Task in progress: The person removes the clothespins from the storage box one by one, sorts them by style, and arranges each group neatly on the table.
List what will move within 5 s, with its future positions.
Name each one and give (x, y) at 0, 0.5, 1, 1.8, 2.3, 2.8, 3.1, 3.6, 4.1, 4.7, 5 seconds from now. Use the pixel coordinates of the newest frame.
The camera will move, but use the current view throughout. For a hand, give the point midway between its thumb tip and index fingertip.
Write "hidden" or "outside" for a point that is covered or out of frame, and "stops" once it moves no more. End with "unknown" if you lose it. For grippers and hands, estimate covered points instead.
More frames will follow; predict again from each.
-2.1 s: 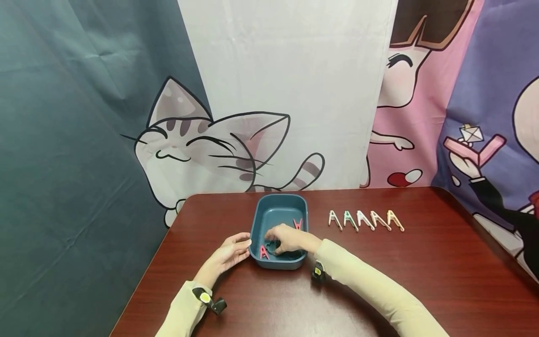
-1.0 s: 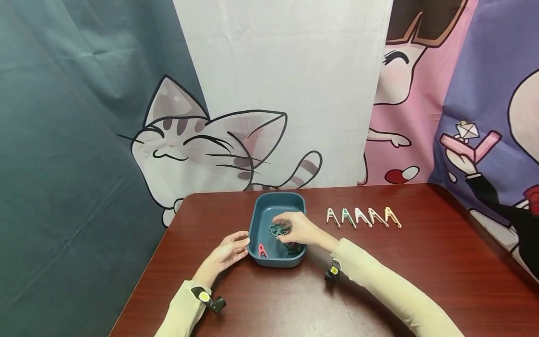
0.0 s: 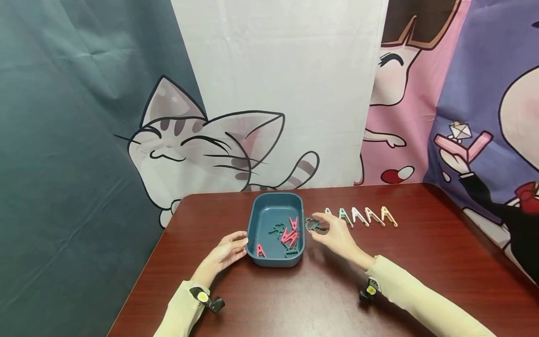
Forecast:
dark green ring-shaped clip: (314, 225) (333, 233) (337, 236) (336, 240) (336, 240) (336, 240) (336, 240) hidden hidden hidden hidden
dark green ring-shaped clip: (291, 251) (291, 251) (291, 251) (291, 251) (291, 251) (291, 251) (291, 251) (291, 251) (290, 250) (278, 245) (277, 244)
right hand: (311, 225) (331, 233) (335, 236) (328, 224) (311, 222) (290, 233) (286, 242) (284, 249) (286, 249) (277, 244) (276, 246)

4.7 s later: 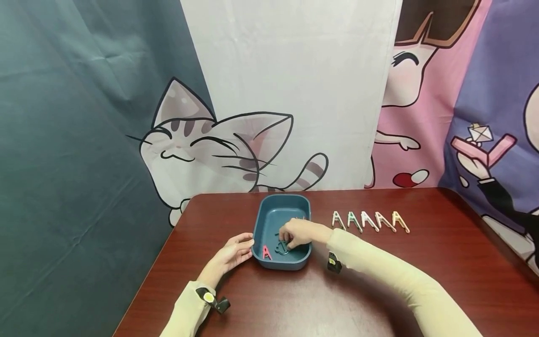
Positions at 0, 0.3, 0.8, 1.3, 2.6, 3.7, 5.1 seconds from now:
dark green ring-shaped clip: (284, 247) (283, 247) (281, 246) (281, 238) (300, 237) (322, 237) (365, 244)
right hand: (283, 247) (283, 248) (281, 244) (282, 240) (302, 239) (324, 240) (368, 247)

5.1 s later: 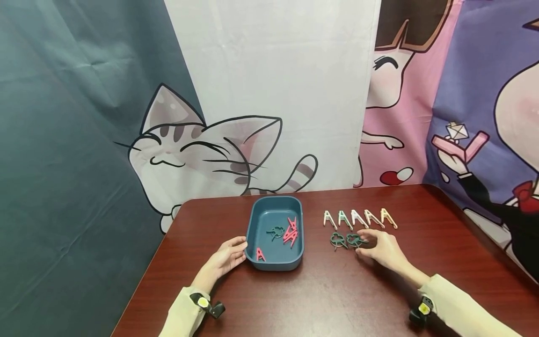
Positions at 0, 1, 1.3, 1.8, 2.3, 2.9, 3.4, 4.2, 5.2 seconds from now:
right hand: (358, 244) (356, 245) (355, 239) (343, 233) (323, 230) (302, 224) (291, 223) (278, 226) (271, 227)

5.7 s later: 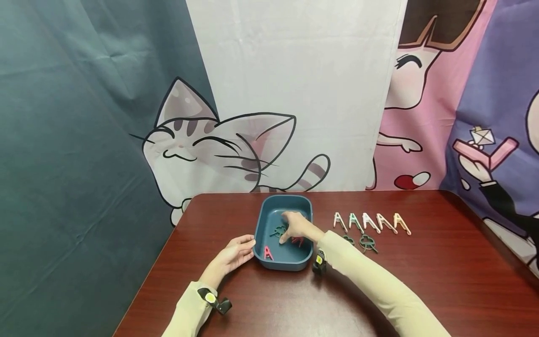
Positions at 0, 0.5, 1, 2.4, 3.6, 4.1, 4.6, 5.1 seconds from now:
dark green ring-shaped clip: (280, 230) (280, 230) (278, 232) (273, 234) (278, 224) (281, 227) (287, 227) (296, 225)
right hand: (279, 229) (279, 235) (276, 234) (273, 236) (277, 228) (281, 230) (287, 230) (296, 229)

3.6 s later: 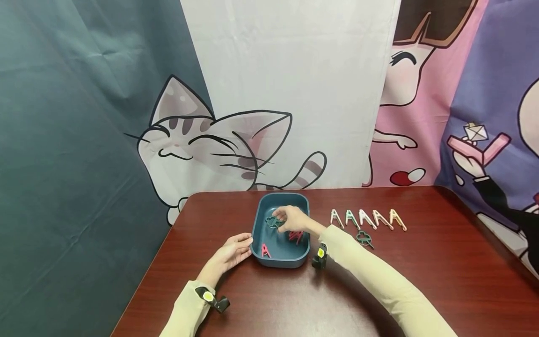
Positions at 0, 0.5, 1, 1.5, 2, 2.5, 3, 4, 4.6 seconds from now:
dark green ring-shaped clip: (275, 222) (278, 225) (284, 224) (293, 223) (303, 222) (318, 224) (327, 226) (355, 234) (373, 236)
right hand: (274, 226) (278, 227) (284, 228) (293, 227) (304, 226) (318, 226) (327, 229) (358, 238) (374, 240)

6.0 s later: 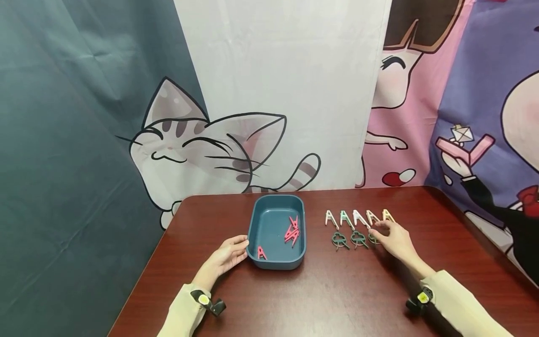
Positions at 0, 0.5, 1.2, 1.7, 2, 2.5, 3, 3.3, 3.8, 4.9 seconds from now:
right hand: (374, 230) (352, 222) (328, 224) (311, 224) (301, 227) (287, 231) (277, 238) (271, 244) (264, 252) (264, 251)

